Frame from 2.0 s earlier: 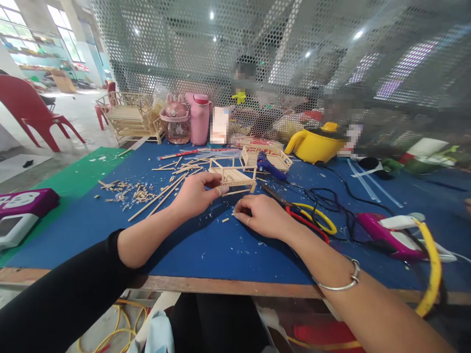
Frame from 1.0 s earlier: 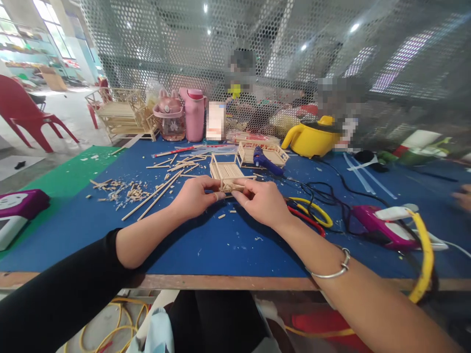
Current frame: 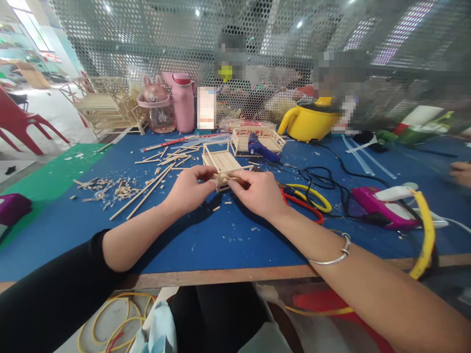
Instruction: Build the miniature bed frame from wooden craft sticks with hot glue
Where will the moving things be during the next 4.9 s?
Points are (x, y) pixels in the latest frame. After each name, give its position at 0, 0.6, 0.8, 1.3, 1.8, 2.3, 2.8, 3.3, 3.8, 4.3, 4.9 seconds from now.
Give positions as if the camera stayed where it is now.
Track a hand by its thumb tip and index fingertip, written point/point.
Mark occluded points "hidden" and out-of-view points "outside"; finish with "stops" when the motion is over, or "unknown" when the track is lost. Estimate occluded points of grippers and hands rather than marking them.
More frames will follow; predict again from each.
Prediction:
left hand: (219, 181)/(218, 174) (214, 185)/(203, 149) (219, 188)/(204, 149) (218, 185)/(205, 148) (220, 183)/(207, 148) (220, 187)/(210, 151) stops
right hand: (231, 181)/(224, 175) (240, 180)/(227, 150) (231, 182)/(222, 154) (232, 182)/(223, 159) stops

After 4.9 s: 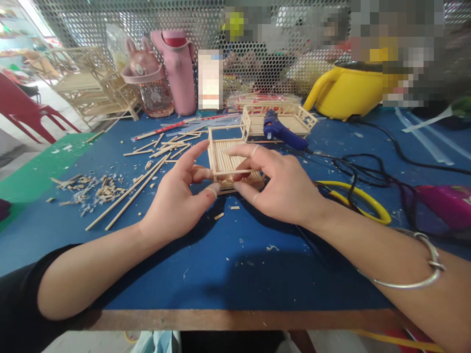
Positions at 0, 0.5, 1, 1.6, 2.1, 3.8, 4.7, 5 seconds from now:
blue hot glue gun: (282, 131) (282, 131) (282, 131) (282, 131) (282, 131) (307, 97) (323, 194) (316, 193)
left hand: (218, 190)/(210, 141) (225, 188)/(215, 143) (226, 183)/(217, 148) (218, 186)/(214, 144) (226, 185)/(216, 145) (226, 181)/(219, 153) (216, 186)/(216, 150) (217, 190)/(216, 148)
right hand: (241, 181)/(225, 153) (240, 181)/(225, 152) (241, 179)/(222, 158) (241, 178)/(222, 153) (240, 179)/(221, 153) (301, 114)/(302, 120) (310, 211)/(289, 191) (305, 211)/(285, 193)

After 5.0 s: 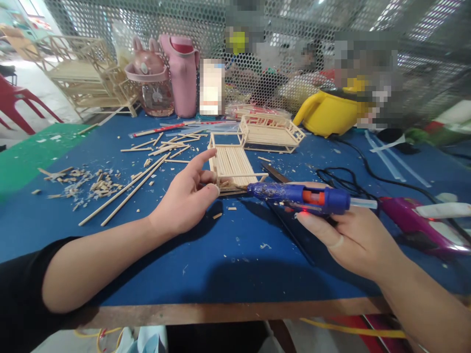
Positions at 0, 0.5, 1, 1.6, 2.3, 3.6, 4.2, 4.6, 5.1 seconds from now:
blue hot glue gun: (305, 197) (304, 199) (375, 136) (275, 136) (272, 142) stops
right hand: (296, 212)/(279, 196) (297, 213)/(281, 196) (333, 159)/(319, 152) (273, 142)/(271, 127) (257, 193)/(242, 186) (248, 189)/(235, 182) (244, 192)/(228, 179) (242, 192)/(228, 180) (266, 179)/(249, 171)

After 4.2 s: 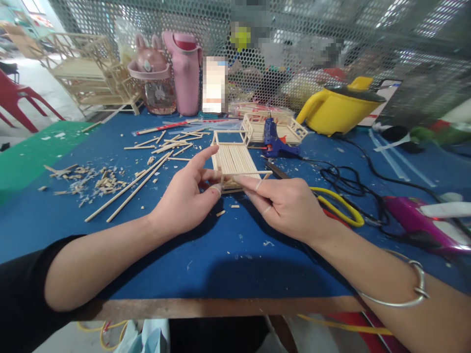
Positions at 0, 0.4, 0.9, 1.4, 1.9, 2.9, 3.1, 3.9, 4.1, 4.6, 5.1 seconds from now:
left hand: (218, 189)/(217, 147) (218, 189)/(216, 148) (223, 191)/(218, 149) (225, 192)/(220, 149) (227, 191)/(221, 150) (234, 184)/(222, 149) (232, 186)/(223, 151) (233, 192)/(226, 144) (234, 191)/(229, 144) (235, 189)/(228, 146) (229, 192)/(226, 144)
right hand: (247, 190)/(232, 177) (246, 190)/(232, 178) (271, 177)/(254, 169) (256, 193)/(249, 188) (244, 186)/(240, 178) (244, 183)/(235, 176) (255, 187)/(241, 178) (277, 179)/(269, 159) (274, 180)/(267, 156) (255, 181)/(248, 148) (250, 185)/(236, 149)

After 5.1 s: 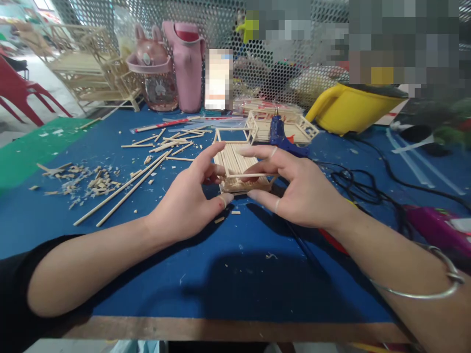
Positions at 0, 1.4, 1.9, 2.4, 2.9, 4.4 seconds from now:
left hand: (228, 197)/(226, 143) (231, 192)/(227, 146) (231, 192)/(226, 145) (230, 192)/(228, 146) (234, 190)/(228, 141) (240, 187)/(232, 146)
right hand: (252, 190)/(237, 150) (247, 185)/(234, 160) (255, 185)/(236, 157) (255, 183)/(250, 150) (250, 184)/(241, 154) (251, 185)/(243, 161)

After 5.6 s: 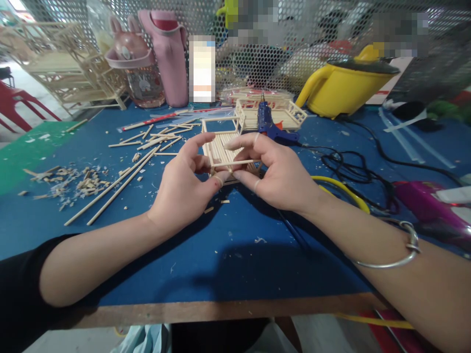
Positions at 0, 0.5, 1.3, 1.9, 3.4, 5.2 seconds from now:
left hand: (226, 175)/(215, 136) (214, 177)/(212, 140) (213, 184)/(212, 142) (210, 182)/(209, 141) (214, 191)/(211, 162) unknown
right hand: (237, 172)/(227, 148) (240, 172)/(229, 148) (239, 176)/(229, 145) (236, 173)/(225, 143) (261, 143)/(251, 124) unknown

